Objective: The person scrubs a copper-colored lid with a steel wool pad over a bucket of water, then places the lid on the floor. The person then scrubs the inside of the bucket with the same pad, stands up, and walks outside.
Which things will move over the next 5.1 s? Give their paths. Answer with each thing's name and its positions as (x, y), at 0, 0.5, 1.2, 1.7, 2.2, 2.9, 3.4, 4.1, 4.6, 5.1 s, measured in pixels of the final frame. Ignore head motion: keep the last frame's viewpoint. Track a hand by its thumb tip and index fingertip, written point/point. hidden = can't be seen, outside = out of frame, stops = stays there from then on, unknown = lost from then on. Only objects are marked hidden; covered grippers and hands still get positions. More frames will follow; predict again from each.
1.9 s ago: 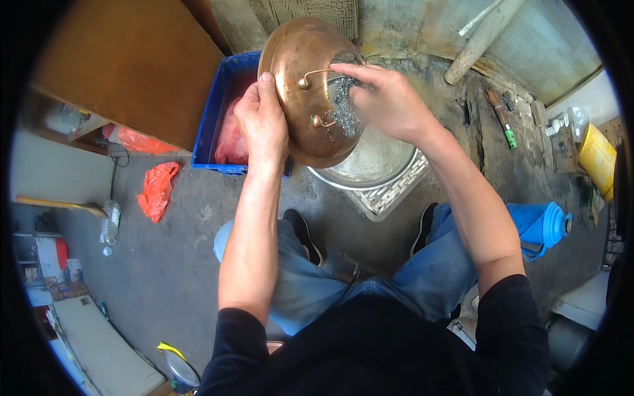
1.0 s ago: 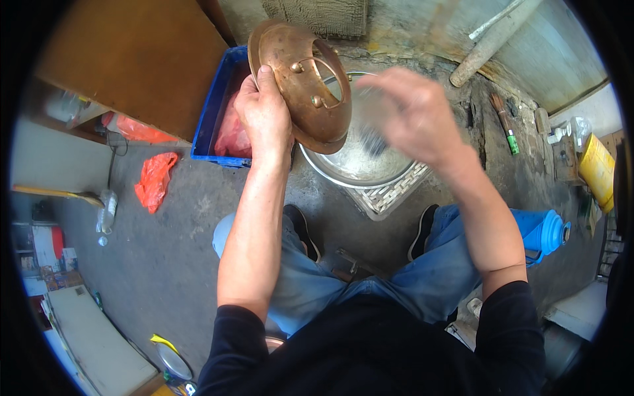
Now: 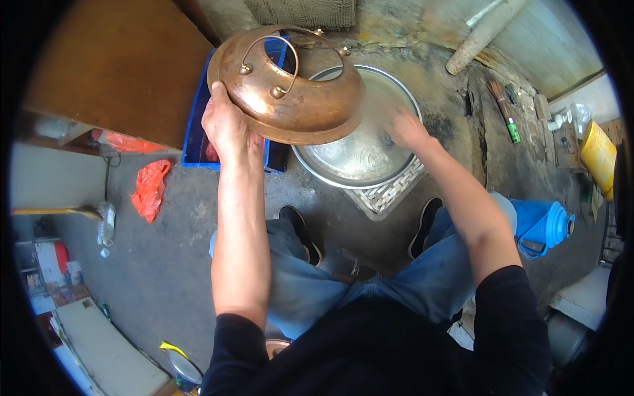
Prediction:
copper lid with handles: (287, 85) (278, 75) (298, 58) (296, 63) (296, 59) (303, 63) (298, 64) (297, 64) stops
steel wool pad: (388, 139) (347, 89) (333, 106) (338, 115) (376, 76) (338, 93) (336, 95) (328, 94) (336, 89) (342, 79)
left hand: (213, 82)/(232, 70) (213, 79)/(229, 66) (224, 78)/(240, 61) (222, 77)/(238, 65) (212, 71)/(232, 53) (228, 71)/(246, 56) (222, 76)/(241, 58) stops
right hand: (389, 126)/(390, 108) (358, 93)/(355, 77) (352, 123)/(339, 110) (358, 125)/(341, 112) (380, 88)/(376, 68) (350, 100)/(334, 86) (346, 105)/(330, 90) (340, 104)/(319, 92) (350, 96)/(328, 82) (349, 94)/(326, 82)

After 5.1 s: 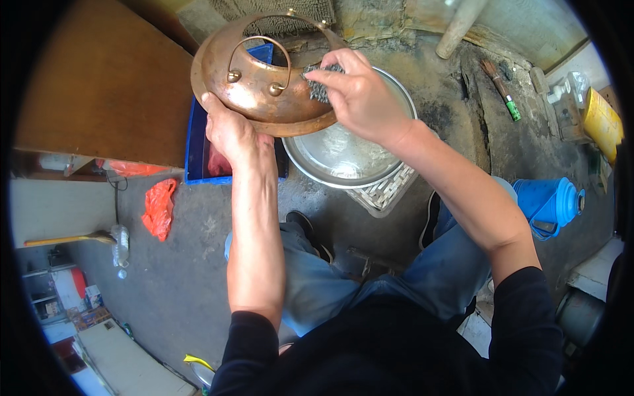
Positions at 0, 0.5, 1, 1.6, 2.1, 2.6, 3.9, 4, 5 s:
steel wool pad: (321, 83) (324, 88) (304, 104) (318, 86) (310, 96) (332, 99) (323, 88) (318, 65) (333, 115)
left hand: (205, 96)/(222, 78) (204, 96)/(221, 77) (204, 99)/(220, 81) (196, 102)/(214, 80) (200, 93)/(219, 74) (204, 93)/(225, 76) (219, 85)/(249, 76) (219, 83)/(250, 74) (207, 86)/(242, 102)
right hand: (329, 96)/(305, 88) (335, 94)/(308, 85) (324, 104)/(294, 95) (334, 96)/(307, 84) (328, 97)/(297, 90) (340, 105)/(310, 101) (336, 98)/(306, 89) (332, 81)/(301, 75) (324, 104)/(321, 92)

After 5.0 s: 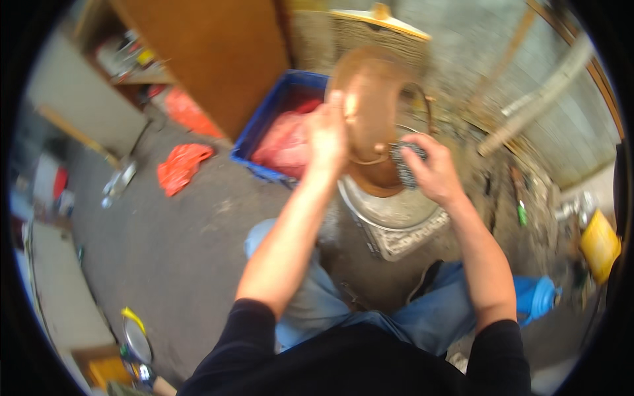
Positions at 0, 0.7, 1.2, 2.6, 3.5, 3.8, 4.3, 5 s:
copper lid with handles: (376, 117) (385, 129) (387, 126) (385, 120) (397, 133) (382, 131) (385, 137) (393, 153)
steel wool pad: (406, 161) (400, 159) (406, 127) (399, 143) (418, 127) (389, 162) (393, 158) (431, 137)
left hand: (334, 92)/(347, 118) (348, 97)/(364, 105) (365, 104)/(370, 116) (366, 102)/(365, 113) (376, 126)/(372, 132) (356, 109)/(362, 120) (363, 120)/(365, 131) (365, 112)/(375, 118)
right hand: (405, 151)/(404, 142) (404, 141)/(404, 139) (409, 109)/(399, 112) (402, 124)/(399, 123) (423, 112)/(412, 114) (391, 147)/(387, 144) (402, 133)/(396, 131) (424, 135)/(427, 130)

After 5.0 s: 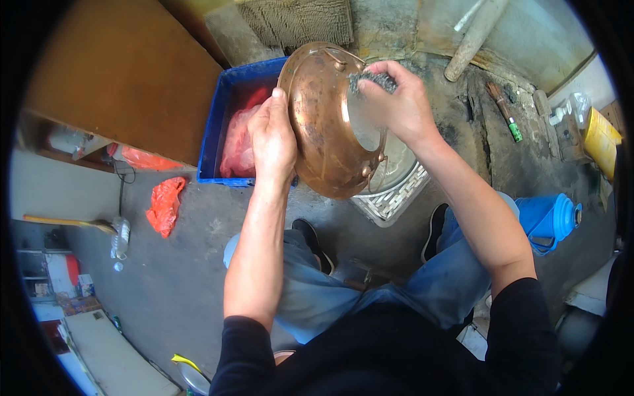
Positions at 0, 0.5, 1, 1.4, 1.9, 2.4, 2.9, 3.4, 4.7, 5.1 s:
copper lid with handles: (331, 119) (314, 110) (329, 129) (332, 137) (330, 141) (328, 131) (314, 128) (315, 126) (320, 137) (324, 137)
steel wool pad: (371, 83) (325, 129) (337, 83) (339, 96) (330, 97) (367, 77) (370, 136) (344, 76) (314, 92) (312, 96)
left hand: (278, 90)/(297, 89) (271, 84)/(291, 96) (276, 85)/(302, 104) (281, 83)/(308, 111) (283, 99)/(300, 124) (293, 113)/(298, 114) (275, 114)/(281, 109) (280, 104)/(282, 111) (293, 101)/(297, 106) (296, 98)/(302, 115)
right hand: (361, 84)/(363, 77) (323, 116)/(320, 108) (327, 76)/(330, 63) (323, 103)/(326, 97) (318, 88)/(323, 76) (366, 59)/(367, 55) (376, 145)/(370, 127) (343, 73)/(344, 63) (317, 96)/(315, 92) (322, 96)/(323, 99)

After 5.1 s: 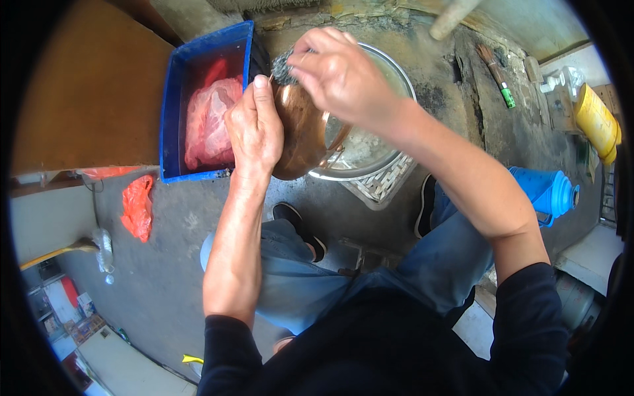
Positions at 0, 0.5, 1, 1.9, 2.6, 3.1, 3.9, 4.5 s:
copper lid with handles: (305, 121) (315, 106) (304, 114) (303, 107) (311, 106) (310, 105) (308, 103) (305, 103)
steel wool pad: (284, 67) (327, 37) (298, 57) (306, 53) (322, 46) (345, 46) (374, 41) (349, 32)
left hand: (262, 73)/(272, 93) (260, 73)/(273, 92) (272, 88)/(268, 95) (271, 76)/(265, 90) (272, 74)/(266, 86) (265, 86)/(261, 95) (259, 71)/(260, 96) (268, 83)/(273, 72)
right hand: (299, 66)/(300, 69) (334, 36)/(328, 37) (313, 61)/(304, 57) (312, 54)/(304, 42) (328, 44)/(317, 34) (339, 34)/(338, 30) (380, 34)/(375, 32) (352, 28)/(350, 21)

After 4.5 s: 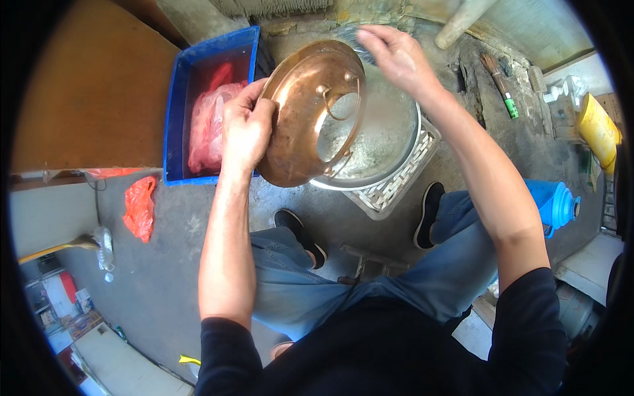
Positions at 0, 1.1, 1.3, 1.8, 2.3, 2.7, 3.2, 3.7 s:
copper lid with handles: (311, 113) (326, 127) (331, 116) (329, 133) (334, 121) stops
steel wool pad: (357, 42) (296, 83) (349, 38) (309, 83) (347, 53) (321, 96) (326, 89) (324, 83)
left hand: (275, 92)/(280, 81) (299, 98)/(297, 98) (317, 99)/(304, 94) (332, 108)/(306, 105) (331, 113)/(305, 105) (329, 112)/(300, 100) (331, 109)/(299, 100) (333, 114)/(301, 110)
right hand: (360, 38)/(358, 30) (300, 79)/(294, 70) (338, 28)/(344, 19) (305, 78)/(304, 73) (345, 44)/(344, 39) (315, 97)/(318, 91) (322, 87)/(325, 78) (320, 81)/(325, 75)

